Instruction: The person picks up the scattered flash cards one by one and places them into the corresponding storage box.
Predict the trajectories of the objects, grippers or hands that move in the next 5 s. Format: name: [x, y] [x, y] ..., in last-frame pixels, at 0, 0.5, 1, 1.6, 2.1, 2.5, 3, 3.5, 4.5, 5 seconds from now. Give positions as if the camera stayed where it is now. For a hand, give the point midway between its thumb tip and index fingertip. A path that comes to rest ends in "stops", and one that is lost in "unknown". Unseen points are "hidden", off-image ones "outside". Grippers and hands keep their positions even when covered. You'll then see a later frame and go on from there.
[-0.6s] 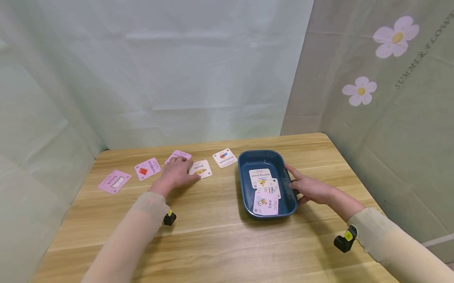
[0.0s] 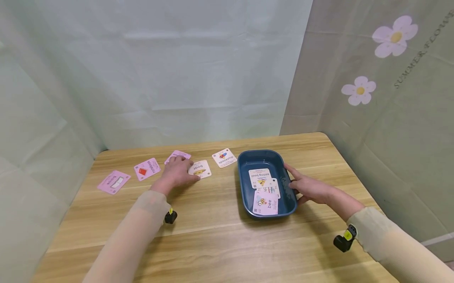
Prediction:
cream boat flash card: [200, 170] [199, 169] [197, 167] [194, 168] [192, 168] [192, 167] [190, 167] [189, 166] [187, 155] [186, 149]
left hand: [188, 171] [186, 171] [184, 168] [179, 164] [176, 163] [174, 164] [174, 164] [173, 163] [171, 154] [171, 148]

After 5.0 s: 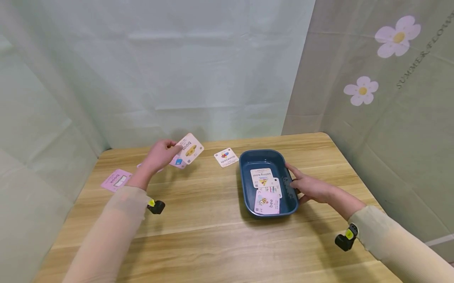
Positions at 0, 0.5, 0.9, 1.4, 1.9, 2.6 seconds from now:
cream boat flash card: [189, 149] [191, 144] [194, 142] [201, 140] [208, 140] [221, 139]
left hand: [173, 147] [174, 142] [177, 140] [183, 140] [191, 138] [203, 139]

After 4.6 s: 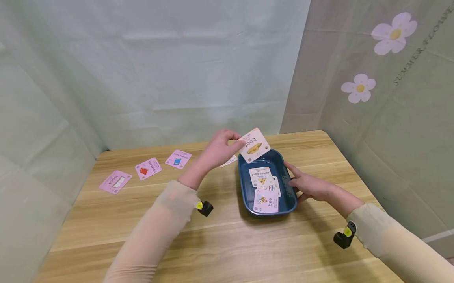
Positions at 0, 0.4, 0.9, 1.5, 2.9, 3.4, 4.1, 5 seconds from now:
cream boat flash card: [253, 145] [257, 150] [262, 157] [266, 168] [268, 187] stops
left hand: [236, 143] [240, 147] [246, 152] [253, 162] [258, 178] [256, 178] [260, 169] [263, 159]

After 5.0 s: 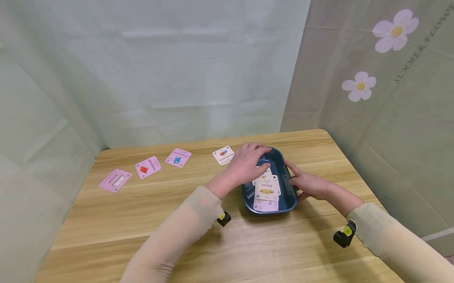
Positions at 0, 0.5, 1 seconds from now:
left hand: [263, 157] [260, 152] [247, 146]

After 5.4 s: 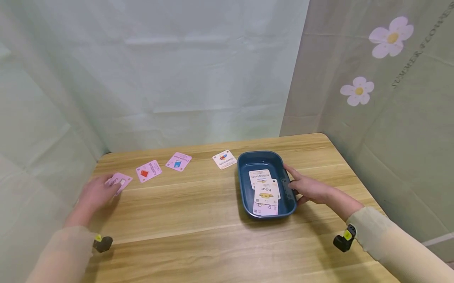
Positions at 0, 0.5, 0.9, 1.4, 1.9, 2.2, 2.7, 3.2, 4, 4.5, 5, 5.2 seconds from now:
pink book flash card: [116, 183] [116, 184] [116, 184] [117, 184] [116, 184] [116, 184] [114, 183] [110, 183] [108, 181] [104, 176] [101, 172] [100, 170]
left hand: [106, 179] [102, 185] [101, 187] [101, 187] [101, 188] [100, 189] [98, 188] [93, 186] [86, 183] [81, 179] [77, 175] [76, 173]

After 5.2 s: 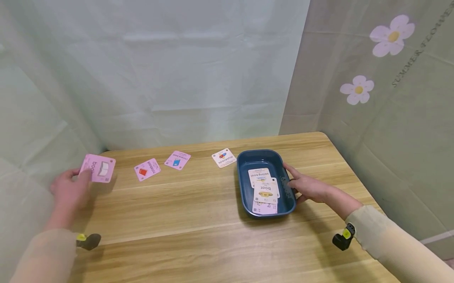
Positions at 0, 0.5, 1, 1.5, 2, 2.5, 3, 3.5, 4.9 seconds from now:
pink book flash card: [98, 168] [98, 163] [103, 158] [111, 156] [120, 154] [127, 153] [141, 152] [153, 152] [188, 153]
left hand: [73, 171] [76, 166] [80, 162] [90, 159] [99, 157] [107, 156] [121, 155] [134, 154] [170, 155]

